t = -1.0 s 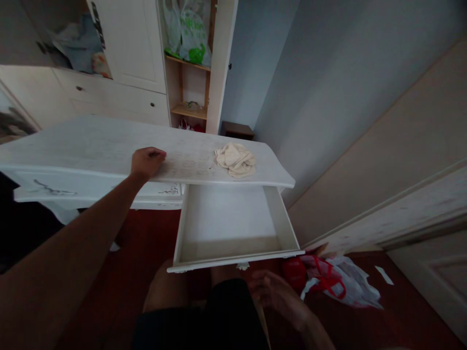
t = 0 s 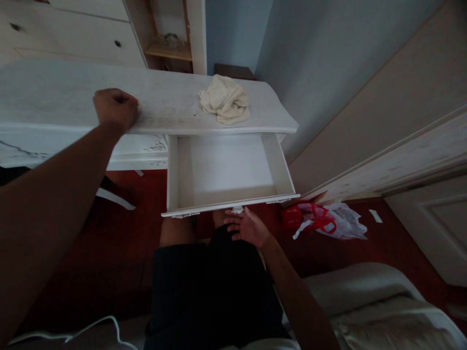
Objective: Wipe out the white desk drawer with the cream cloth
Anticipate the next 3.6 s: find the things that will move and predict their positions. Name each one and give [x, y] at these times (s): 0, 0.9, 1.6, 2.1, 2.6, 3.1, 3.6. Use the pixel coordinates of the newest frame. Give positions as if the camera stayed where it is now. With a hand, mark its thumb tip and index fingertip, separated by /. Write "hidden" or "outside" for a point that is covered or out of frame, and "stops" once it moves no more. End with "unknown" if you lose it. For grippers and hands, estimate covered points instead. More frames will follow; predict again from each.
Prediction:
white desk drawer: [228, 175] [227, 167] [227, 149] [225, 143] stops
left hand: [136, 103]/[133, 101] [133, 102]/[134, 102] [134, 105]/[139, 106] [134, 107]/[140, 107] [135, 107]/[139, 109] [150, 98]/[145, 100] [235, 103]/[217, 75]
right hand: [240, 206]/[227, 214] [239, 189]/[233, 199] [231, 153]/[226, 162] [227, 140]/[221, 147] [235, 130]/[241, 143] [269, 104]/[267, 113] [271, 104]/[267, 114]

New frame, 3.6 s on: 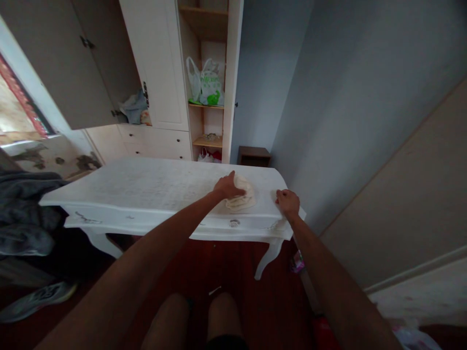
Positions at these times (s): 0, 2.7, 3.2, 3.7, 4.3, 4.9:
cream cloth: [242, 193] [191, 227] [220, 234] [260, 235] [273, 222] [216, 152]
left hand: [245, 192]/[233, 170] [190, 218]/[200, 217] [230, 229]/[222, 226] [272, 220]/[276, 217] [270, 214]/[276, 212] [232, 171]/[227, 161]

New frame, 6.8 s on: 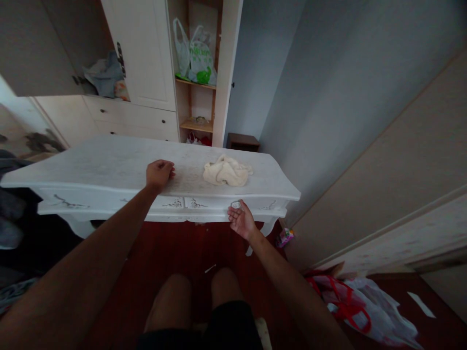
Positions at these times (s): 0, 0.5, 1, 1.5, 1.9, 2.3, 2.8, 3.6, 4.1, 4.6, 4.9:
cream cloth: [226, 171] [226, 171] [226, 171] [226, 171] [226, 171] [226, 171] [226, 171] [224, 170] [214, 171] [232, 203] [243, 225]
white desk drawer: [236, 204] [236, 208] [239, 230] [239, 238] stops
right hand: [240, 201]/[231, 208] [237, 205]/[234, 212] [248, 251]/[238, 261] [249, 278]/[239, 288] [247, 278]/[235, 289] [244, 281]/[232, 292] [245, 280]/[236, 292] [228, 176]/[235, 161] [211, 182]/[218, 168] unknown

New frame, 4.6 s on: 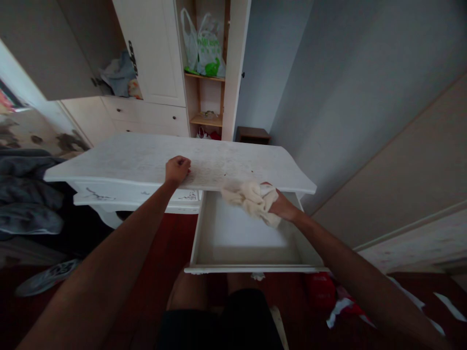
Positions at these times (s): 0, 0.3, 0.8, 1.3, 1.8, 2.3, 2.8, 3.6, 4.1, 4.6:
cream cloth: [243, 196] [255, 217] [262, 199] [213, 203] [212, 224] [215, 251] [245, 228] [279, 203] [272, 204] [270, 204]

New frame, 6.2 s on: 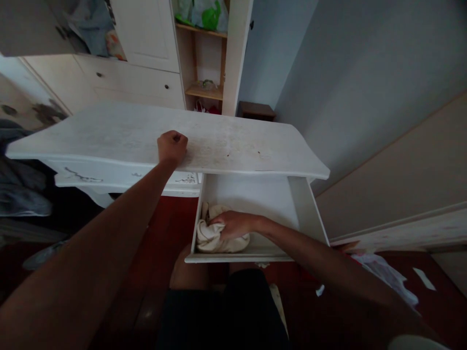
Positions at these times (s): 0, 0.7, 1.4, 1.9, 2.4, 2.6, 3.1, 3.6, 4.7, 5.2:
cream cloth: [217, 230] [265, 230] [274, 201] [273, 191] [297, 219] [310, 191] [329, 240] [223, 252] [256, 177] [268, 151]
right hand: [223, 238]/[213, 238] [284, 240]/[266, 243] [282, 207]/[274, 205] [286, 191]/[276, 186] [322, 215]/[299, 200] [335, 194]/[319, 173] [349, 257]/[327, 225] [230, 274]/[225, 237] [268, 162]/[257, 151] [284, 145]/[281, 128]

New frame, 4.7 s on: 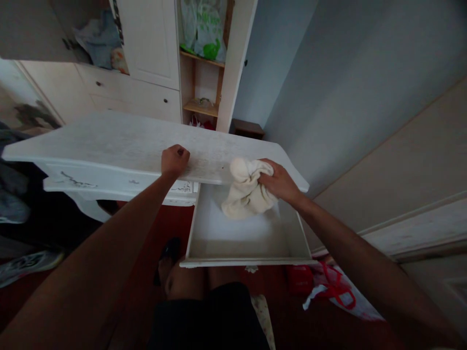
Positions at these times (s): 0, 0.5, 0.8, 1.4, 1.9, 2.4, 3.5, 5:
cream cloth: [247, 188] [258, 165] [257, 166] [260, 165] stops
white desk drawer: [247, 227] [247, 227] [247, 227] [247, 227] [247, 227] [247, 227] [249, 226] [248, 211]
left hand: [185, 152]/[187, 154] [185, 152]/[187, 155] [184, 152]/[186, 155] [185, 153]/[187, 155] [185, 179]/[187, 178] [231, 281]/[230, 292] [250, 264]/[260, 268] [259, 221]/[258, 235]
right hand: [258, 175]/[249, 165] [272, 161]/[269, 147] [269, 171]/[260, 154] [276, 182]/[273, 157] [286, 189]/[283, 175] [284, 191]/[284, 174] [281, 191]/[285, 173] [285, 178]/[283, 174]

